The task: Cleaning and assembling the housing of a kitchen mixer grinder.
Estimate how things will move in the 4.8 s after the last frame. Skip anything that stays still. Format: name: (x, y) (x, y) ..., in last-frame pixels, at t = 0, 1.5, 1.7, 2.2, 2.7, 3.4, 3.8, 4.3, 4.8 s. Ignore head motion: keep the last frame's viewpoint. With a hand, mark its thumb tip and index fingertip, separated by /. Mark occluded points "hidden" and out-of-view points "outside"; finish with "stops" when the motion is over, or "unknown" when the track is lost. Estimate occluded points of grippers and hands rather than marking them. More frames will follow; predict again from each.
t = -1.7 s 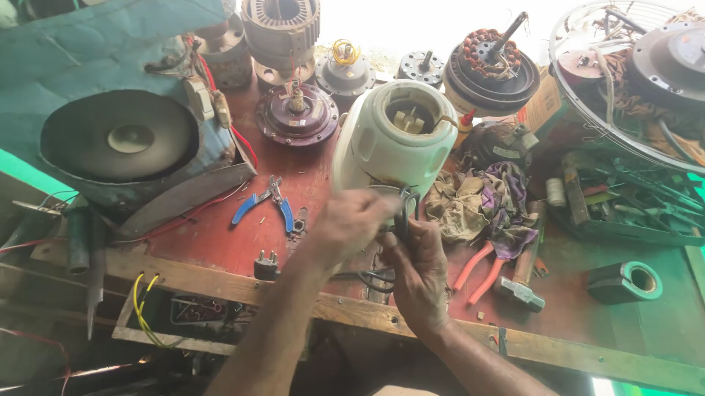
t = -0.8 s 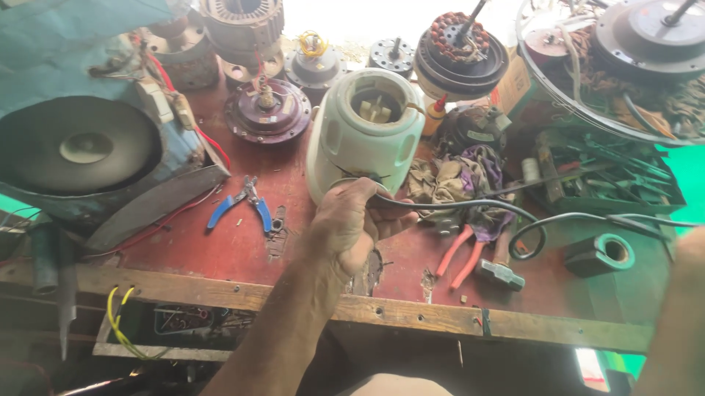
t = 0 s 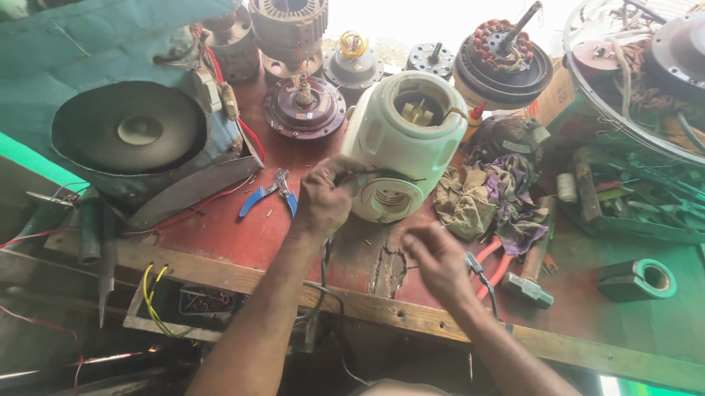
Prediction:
black power cord with plug: (328, 280) (408, 273) (410, 273) (454, 234) (447, 207) (442, 227) (444, 224) (436, 234) (394, 229)
left hand: (359, 178)/(364, 168) (388, 221)/(388, 219) (393, 221)/(389, 219) (395, 223)/(387, 227) (374, 224)/(379, 222) (449, 245)/(428, 206) (445, 245)/(422, 215) (444, 242)/(428, 220) (375, 205)/(385, 210)
right hand: (403, 245)/(402, 237) (455, 310)/(442, 280) (446, 314)/(447, 302) (458, 235)/(472, 248) (454, 211)/(471, 224) (446, 189)/(426, 192) (443, 182)/(421, 188) (454, 163)/(434, 168) (445, 193)/(428, 194)

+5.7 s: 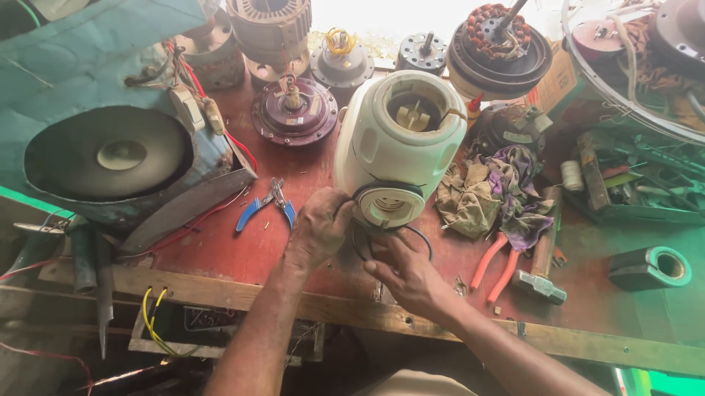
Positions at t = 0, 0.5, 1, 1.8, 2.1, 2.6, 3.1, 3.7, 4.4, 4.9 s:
black power cord with plug: (391, 229) (414, 228) (421, 246) (425, 225) (434, 220) (437, 203) (436, 209) (436, 207) (462, 178) (512, 160)
left hand: (352, 204)/(351, 203) (360, 244)/(351, 232) (363, 226)/(357, 227) (362, 219)/(359, 218) (368, 221)/(365, 225) (390, 236)/(380, 232) (391, 238)/(355, 210) (408, 234)/(371, 189) (419, 216)/(404, 179) (479, 166)/(466, 159)
right hand: (370, 266)/(376, 238) (395, 264)/(389, 252) (429, 252)/(430, 245) (425, 232)/(436, 236) (435, 225)/(447, 229) (442, 204)/(451, 209) (436, 207)/(434, 217) (440, 204)/(439, 216) (449, 198)/(448, 189) (426, 204)/(418, 190)

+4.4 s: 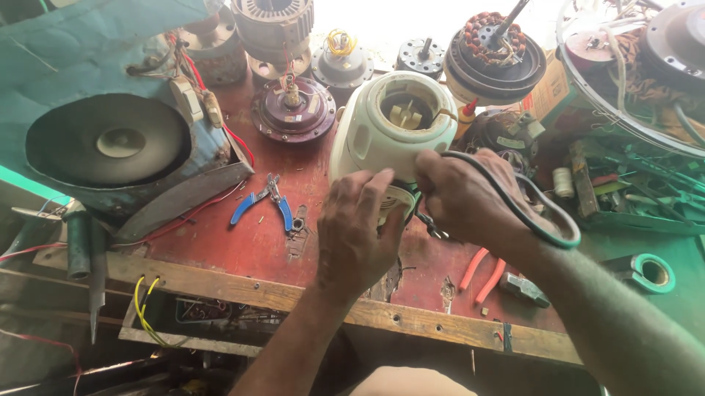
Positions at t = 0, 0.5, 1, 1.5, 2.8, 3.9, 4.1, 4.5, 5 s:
black power cord with plug: (446, 171) (494, 153) (513, 199) (477, 95) (390, 230) (414, 231) (419, 249) (415, 266) (407, 262)
left hand: (404, 206)/(389, 169) (461, 157)/(450, 152) (537, 142)/(600, 53) (406, 167)/(403, 157) (344, 191)/(352, 176) (346, 208)/(349, 196) (346, 209)/(351, 199) (347, 213)/(351, 202) (345, 214)/(346, 205)
right hand: (435, 191)/(434, 182) (412, 196)/(404, 182) (396, 197)/(386, 164) (422, 161)/(408, 166) (350, 264)/(344, 249) (454, 230)/(473, 211) (454, 252)/(466, 235) (433, 281)/(436, 297) (435, 266)/(422, 272)

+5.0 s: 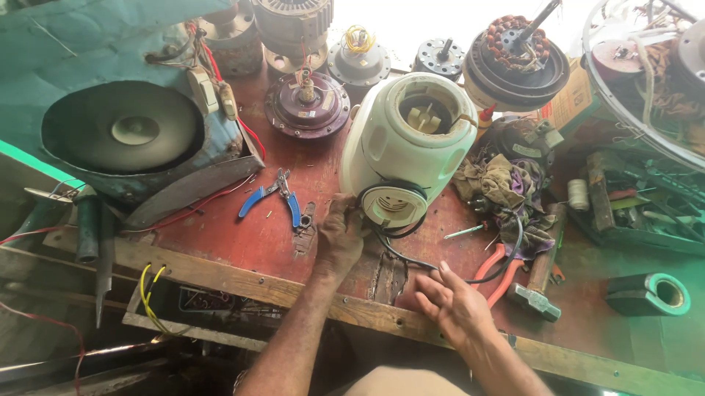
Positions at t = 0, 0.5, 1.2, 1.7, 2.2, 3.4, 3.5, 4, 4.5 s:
black power cord with plug: (419, 262) (428, 246) (446, 212) (448, 186) (420, 153) (345, 180) (336, 185) (339, 198) (367, 221)
left hand: (359, 209)/(361, 201) (359, 207)/(358, 200) (362, 209)/(362, 205) (356, 205)/(355, 184) (441, 138)/(416, 98) (262, 123)/(274, 120) (235, 134)/(265, 145) (290, 227)/(275, 191) (381, 243)/(371, 212)
right hand: (447, 267)/(432, 272) (464, 258)/(460, 255) (443, 211)/(441, 203) (444, 186)/(455, 178) (432, 195)/(434, 176) (393, 202)/(390, 185) (394, 201)/(389, 186) (396, 197)/(389, 187) (412, 195)/(409, 176)

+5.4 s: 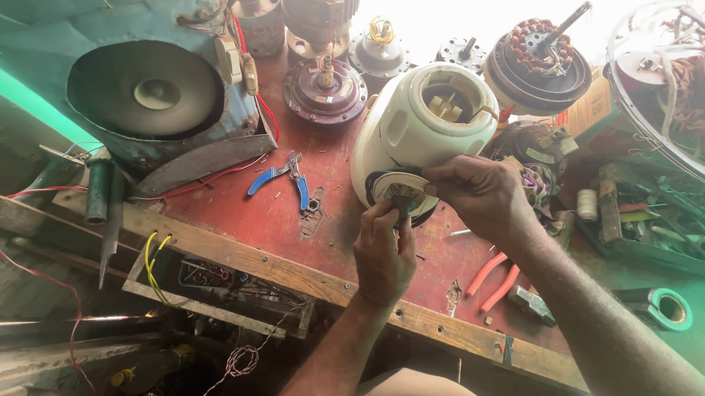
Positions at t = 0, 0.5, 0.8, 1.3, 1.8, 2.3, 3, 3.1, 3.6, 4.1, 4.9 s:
black power cord with plug: (397, 198) (400, 198) (402, 199) (414, 198) (427, 195) (428, 188) (417, 195) (418, 196) (412, 193) (416, 199) (421, 186)
left hand: (407, 218)/(396, 209) (406, 217)/(396, 209) (409, 217)/(398, 208) (411, 216)/(398, 192) (417, 215)/(406, 191) (414, 204)/(407, 179) (416, 204)/(401, 184) (416, 209)/(396, 184) (409, 201)/(402, 193) (413, 206)/(395, 192) (443, 205)/(375, 146)
right hand: (429, 190)/(428, 174) (429, 192)/(427, 176) (437, 189)/(432, 177) (461, 60)/(444, 58) (457, 60)/(443, 60) (455, 58)/(433, 58) (457, 60)/(440, 59) (460, 57)/(441, 57) (462, 57)/(442, 55) (469, 58)/(448, 57) (471, 71)/(452, 71)

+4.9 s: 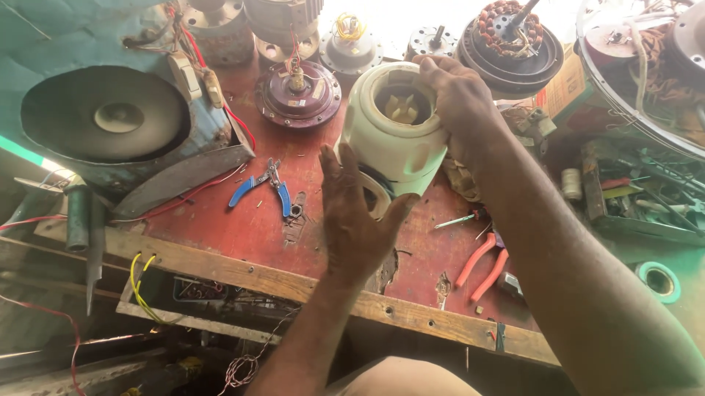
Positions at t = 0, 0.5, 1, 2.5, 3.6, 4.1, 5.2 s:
white mixer grinder base: (393, 137) (383, 149) (386, 160) (406, 150) (393, 159) (393, 159) (391, 144)
black power cord with plug: (378, 179) (328, 158) stops
purple patterned rag: (502, 219) (502, 219) (502, 219) (514, 174) (520, 162) (501, 172) (448, 178)
left hand: (412, 196)/(339, 143) (333, 153)/(303, 112) (327, 147)/(310, 103) (458, 157)/(434, 93) (530, 188)/(530, 158) (506, 230)/(514, 180) (455, 134)/(412, 79)
right hand: (429, 60)/(413, 62) (419, 78)/(420, 69) (418, 115)/(422, 92) (511, 190)/(508, 164) (546, 180)/(514, 155) (509, 177)/(499, 152) (438, 193)/(444, 175)

